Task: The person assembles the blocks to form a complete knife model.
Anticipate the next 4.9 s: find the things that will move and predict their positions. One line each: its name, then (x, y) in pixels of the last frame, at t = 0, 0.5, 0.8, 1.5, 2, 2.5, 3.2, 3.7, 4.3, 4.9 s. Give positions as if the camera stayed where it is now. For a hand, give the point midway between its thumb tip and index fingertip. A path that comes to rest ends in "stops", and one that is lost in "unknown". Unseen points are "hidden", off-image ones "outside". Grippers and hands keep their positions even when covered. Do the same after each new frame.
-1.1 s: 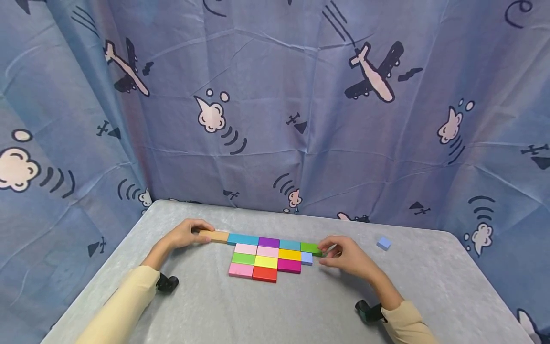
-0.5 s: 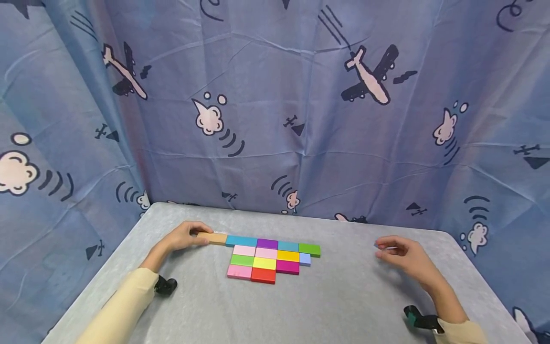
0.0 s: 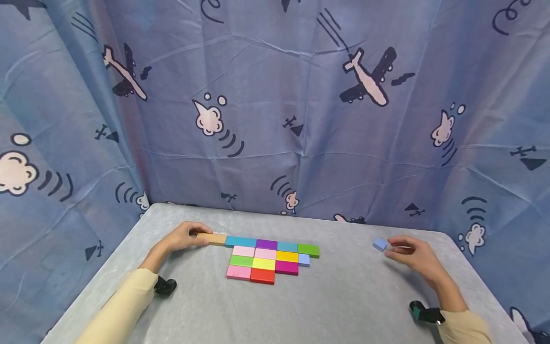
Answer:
small light blue square block: (381, 245) (381, 245) (380, 244) (377, 247) (362, 251) (352, 256) (329, 259) (302, 262) (280, 274) (279, 277)
right hand: (396, 245) (390, 244) (388, 244) (387, 246) (373, 251) (362, 256) (339, 260) (313, 264) (291, 274) (291, 277)

